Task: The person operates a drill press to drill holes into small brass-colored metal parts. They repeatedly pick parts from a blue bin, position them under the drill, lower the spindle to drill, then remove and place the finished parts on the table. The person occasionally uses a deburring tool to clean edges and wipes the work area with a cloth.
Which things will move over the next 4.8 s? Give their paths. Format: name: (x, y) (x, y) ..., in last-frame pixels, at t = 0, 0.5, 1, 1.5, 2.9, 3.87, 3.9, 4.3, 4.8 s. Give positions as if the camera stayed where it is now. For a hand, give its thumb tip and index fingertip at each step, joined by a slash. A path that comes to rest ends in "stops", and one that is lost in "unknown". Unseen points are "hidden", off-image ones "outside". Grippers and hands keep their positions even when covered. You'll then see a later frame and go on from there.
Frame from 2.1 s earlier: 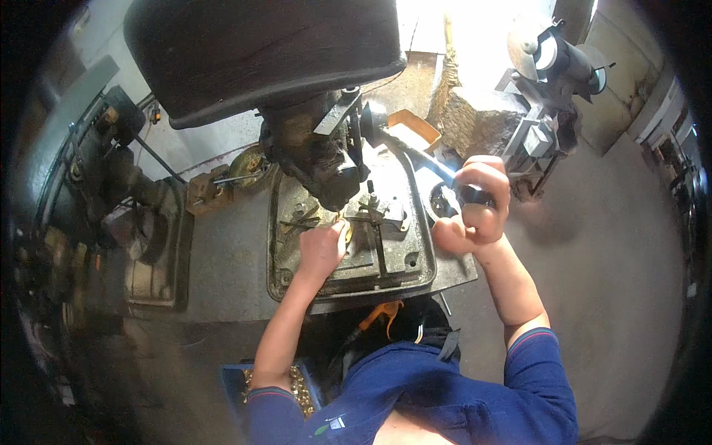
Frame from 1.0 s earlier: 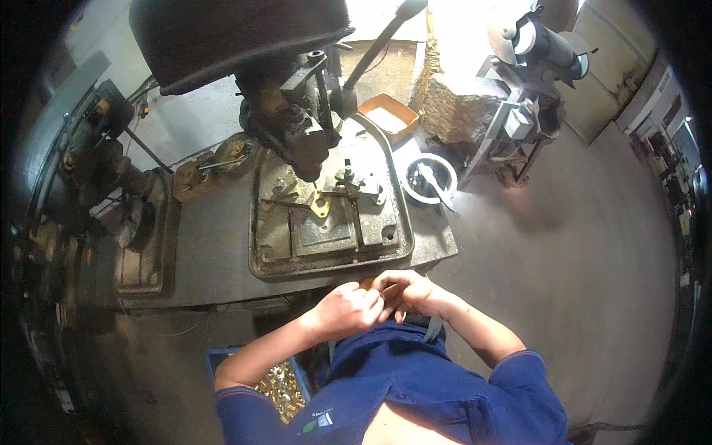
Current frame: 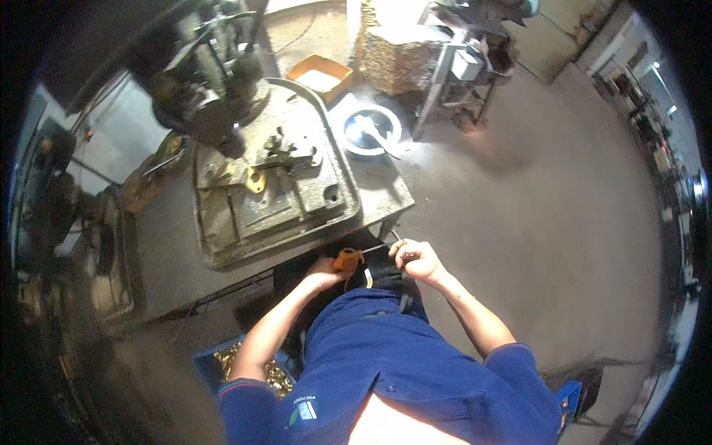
small brass flange part: (402, 257) (417, 254) (420, 255) (424, 252) (420, 258) hidden hidden hidden hidden
orange air blow gun: (347, 261) (341, 281) (355, 279) (360, 274) (204, 268) (171, 247) stops
small threaded metal pin: hidden hidden hidden hidden hidden hidden hidden (312, 101) (334, 136)
left hand: (350, 275)/(341, 268) (348, 298)/(350, 279) (354, 297)/(352, 283) (356, 293)/(350, 278) (220, 275)/(217, 274) (321, 89)/(325, 85) (316, 80)/(321, 76) (303, 98)/(304, 96) (305, 102)/(305, 96)
right hand: (406, 271)/(400, 267) (428, 271)/(432, 267) (429, 273)/(432, 268) (433, 273)/(433, 268) (430, 260)/(435, 262) (385, 274)/(379, 275) stops

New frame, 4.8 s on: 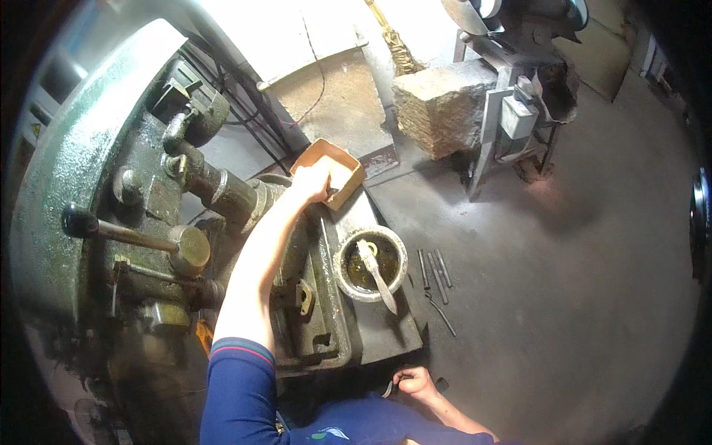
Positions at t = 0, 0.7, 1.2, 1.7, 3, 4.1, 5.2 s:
small brass flange part: hidden (386, 414) (364, 430) (367, 430) (360, 416) (357, 430) (371, 414)
small threaded metal pin: (340, 259) (366, 421) (346, 434) (348, 435) (344, 421) (350, 420) (357, 417)
left hand: (324, 195)/(324, 187) (356, 423)/(359, 419) (336, 439)/(341, 435) (338, 440)/(344, 437) (337, 424)/(336, 421) (339, 422)/(338, 420) (353, 421)/(357, 425)
right hand: (401, 384)/(395, 382) (390, 443)/(391, 435) outside outside (360, 440)/(362, 437) (375, 427)/(365, 427) (382, 425)/(360, 402)

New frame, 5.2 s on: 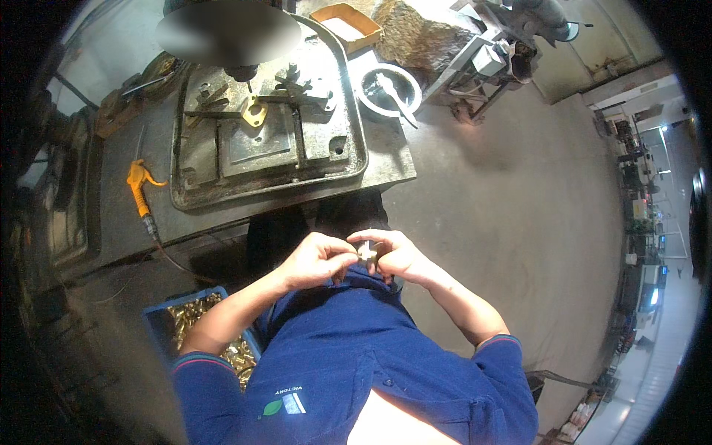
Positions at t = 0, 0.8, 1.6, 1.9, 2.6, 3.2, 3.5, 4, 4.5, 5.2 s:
small brass flange part: (367, 254) (351, 229) (346, 231) (345, 227) (351, 233) (345, 233) (342, 243) (339, 245) (341, 227) (337, 239)
small threaded metal pin: (357, 255) (344, 239) (339, 238) (340, 238) (339, 241) (336, 240) (333, 246) (331, 237) (334, 241) (330, 243)
left hand: (355, 259)/(358, 266) (341, 244)/(341, 246) (338, 242)/(340, 238) (335, 245)/(336, 241) (335, 248)/(334, 243) (333, 246)/(339, 250) (329, 247)/(331, 258) (328, 243)/(326, 243) (331, 249)/(330, 244) (326, 251)/(325, 248)
right hand: (381, 267)/(351, 242) (372, 247)/(363, 243) (367, 254)/(360, 248) (368, 245)/(358, 240) (383, 243)/(371, 247) (361, 256)/(355, 244) (358, 265)/(352, 255) (371, 258)/(356, 265) (370, 237)/(352, 237) (362, 264)/(350, 268)

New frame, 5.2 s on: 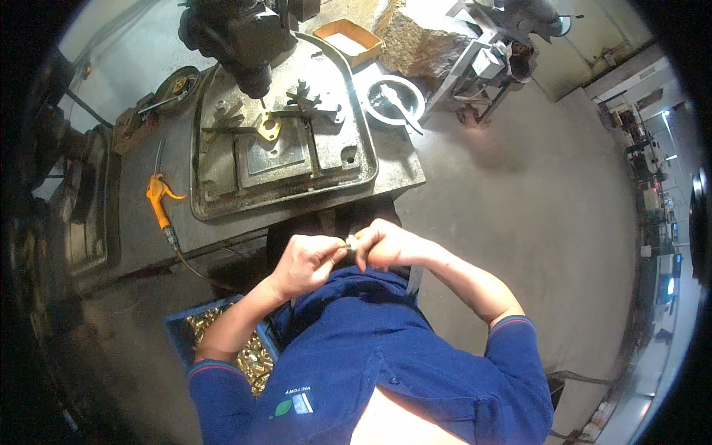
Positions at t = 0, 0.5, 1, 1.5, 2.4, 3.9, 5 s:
small brass flange part: (353, 243) (344, 234) (365, 250) (386, 269) (368, 278) hidden hidden
small threaded metal pin: (346, 247) (339, 246) (355, 243) (383, 256) (361, 283) hidden (322, 266)
left hand: (343, 254)/(342, 251) (334, 254)/(333, 254) (352, 248)/(351, 246) (376, 259)/(374, 258) (355, 289)/(353, 288) (191, 341)/(200, 350) (320, 270)/(325, 264)
right hand: (377, 266)/(367, 269) (372, 240)/(358, 249) (389, 275)/(377, 279) (398, 297)/(390, 299) (381, 295)/(381, 292) (250, 347)/(251, 340) (417, 257)/(418, 249)

